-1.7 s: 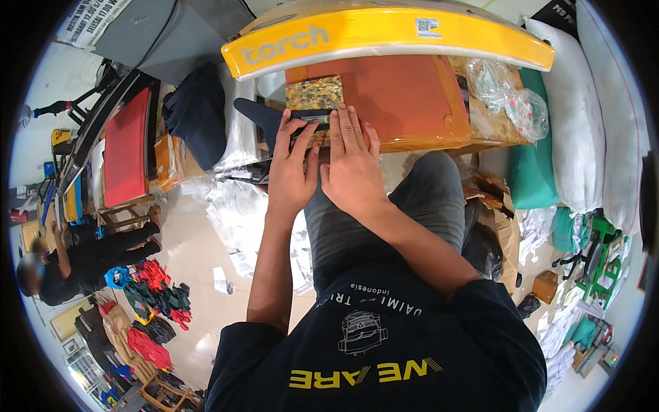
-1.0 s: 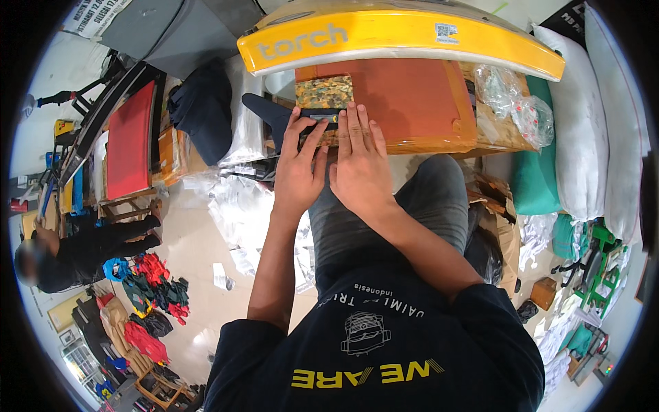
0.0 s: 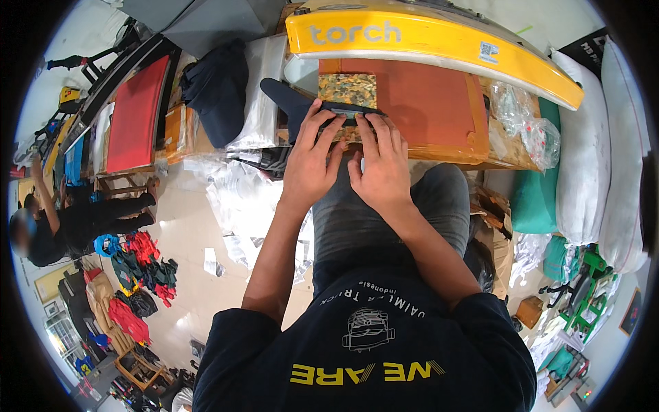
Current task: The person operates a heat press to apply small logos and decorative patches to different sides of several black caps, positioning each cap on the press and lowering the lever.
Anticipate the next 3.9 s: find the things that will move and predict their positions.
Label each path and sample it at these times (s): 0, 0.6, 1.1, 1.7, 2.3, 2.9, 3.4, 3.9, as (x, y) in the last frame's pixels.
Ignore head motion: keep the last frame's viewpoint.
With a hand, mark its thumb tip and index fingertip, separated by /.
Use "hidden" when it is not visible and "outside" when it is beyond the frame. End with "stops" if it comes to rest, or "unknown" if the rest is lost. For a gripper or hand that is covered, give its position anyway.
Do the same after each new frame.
left hand: (340, 143)/(343, 119) (342, 143)/(342, 119) (336, 127)/(339, 115) (331, 125)/(327, 100) stops
right hand: (356, 158)/(361, 116) (356, 153)/(361, 118) (363, 128)/(367, 115) (362, 126)/(366, 109) (365, 123)/(365, 109) stops

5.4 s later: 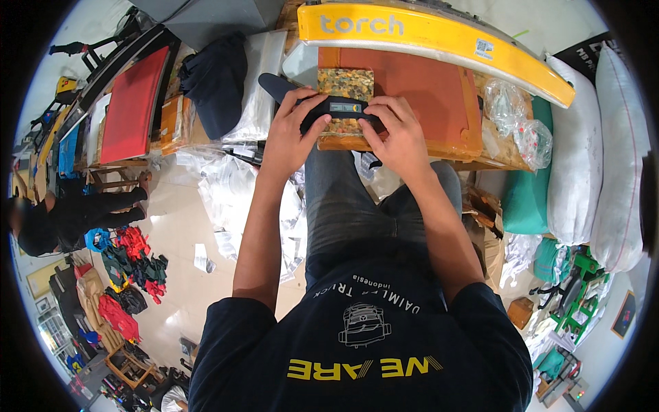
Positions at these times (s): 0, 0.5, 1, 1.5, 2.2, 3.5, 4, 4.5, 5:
black cap with printed logos: (311, 109) (311, 109) (310, 109) (310, 111) (310, 109) (310, 105) (311, 103) (285, 91) (294, 102)
yellow heat press lid with lever: (437, 33) (437, 33) (437, 33) (437, 33) (437, 33) (437, 33) (423, 51) (411, 67) (390, 68)
left hand: (326, 119)/(324, 96) (324, 116)/(323, 99) (330, 112)/(321, 100) (330, 111)/(321, 99) (329, 111)/(320, 98) (321, 115)/(320, 100) (321, 114)/(320, 101) (311, 110)/(315, 106) (497, 132)/(498, 95)
right hand: (364, 123)/(369, 111) (366, 122)/(369, 114) (360, 114)/(371, 114) (361, 115)/(371, 115) (360, 115)/(372, 114) (484, 84)/(498, 29) unknown

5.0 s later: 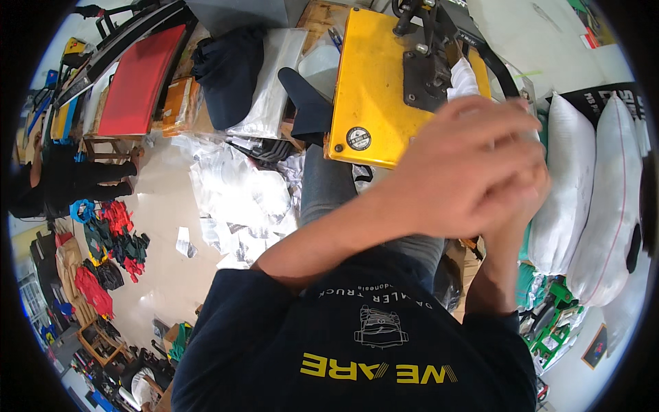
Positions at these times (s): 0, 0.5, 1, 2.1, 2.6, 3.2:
left hand: (499, 177)/(507, 145) (457, 193)/(462, 154) (489, 102)/(468, 93) (479, 106)/(454, 90) stops
right hand: (470, 143)/(485, 143) (419, 159)/(425, 164) (399, 143)/(420, 157) (395, 151)/(421, 158) stops

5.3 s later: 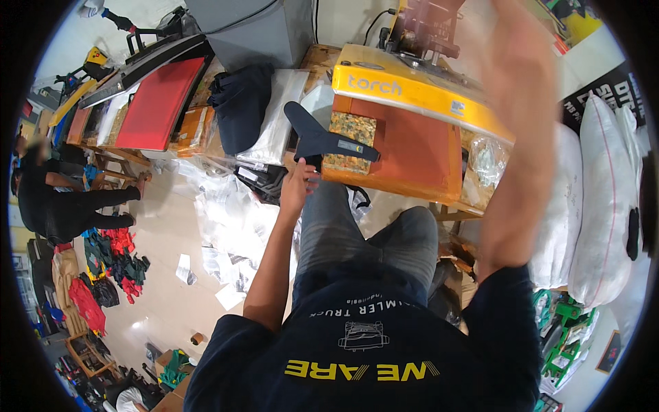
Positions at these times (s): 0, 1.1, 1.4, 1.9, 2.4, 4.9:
yellow heat press lid with lever: hidden (425, 86) (425, 86) (425, 86) (425, 86) (411, 120)
left hand: (299, 158)/(313, 169) (328, 196)/(322, 197) (328, 196)/(322, 198) (327, 195)/(322, 197) (327, 195)/(322, 197) (297, 179)/(300, 174)

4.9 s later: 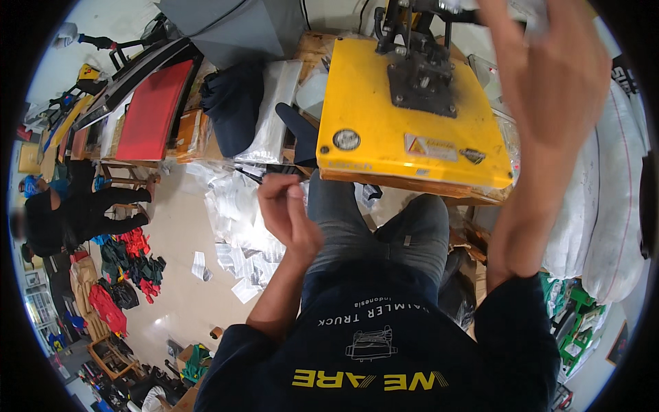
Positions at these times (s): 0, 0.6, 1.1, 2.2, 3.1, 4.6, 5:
black cap with printed logos: (302, 135) (302, 135) (302, 135) hidden (299, 146) (363, 184) (358, 187)
yellow heat press lid with lever: (412, 111) (397, 107) (407, 112) (419, 127) (430, 73) (434, 88) (434, 88)
small logo transfer patch: hidden hidden hidden hidden (326, 132) (397, 199) (394, 185)
left hand: (289, 186)/(292, 180) (442, 212)/(457, 185) (467, 141)/(457, 127) (504, 20)/(491, 29) (269, 155)/(270, 141) (347, 200)/(343, 182) (336, 213)/(337, 208)
right hand: outside (407, 158)/(421, 155) (399, 167)/(407, 165) (462, 61)/(476, 52) unknown

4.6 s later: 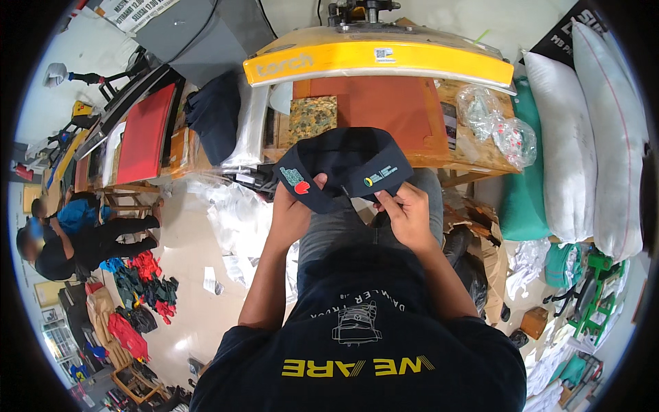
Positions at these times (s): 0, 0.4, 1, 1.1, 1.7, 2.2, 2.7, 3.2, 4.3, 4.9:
black cap with printed logos: (340, 163) (335, 167) (282, 209) (261, 228) hidden hidden hidden hidden hidden hidden
small logo transfer patch: (380, 176) (373, 164) hidden hidden hidden hidden hidden hidden hidden hidden
black cap: (215, 115) (215, 115) (215, 115) (215, 115) (215, 115) (215, 115) (221, 105) (216, 108) (369, 203) (365, 201)
left hand: (321, 176)/(317, 162) (315, 192)/(317, 188) (267, 225)/(264, 219) (250, 245)/(244, 236) (325, 328)/(318, 325) (292, 204)/(295, 201) (243, 128)/(211, 129) (218, 121)/(180, 117) (319, 251)/(325, 183) (350, 212)/(353, 211)
right hand: (377, 191)/(376, 189) (372, 188)/(370, 183) (349, 205)/(336, 198) (333, 219)/(324, 214) (375, 204)/(368, 198) (467, 137)/(469, 131) (446, 194)/(451, 190) (447, 194)/(452, 191) (385, 219)/(382, 189) (385, 214)/(386, 193)

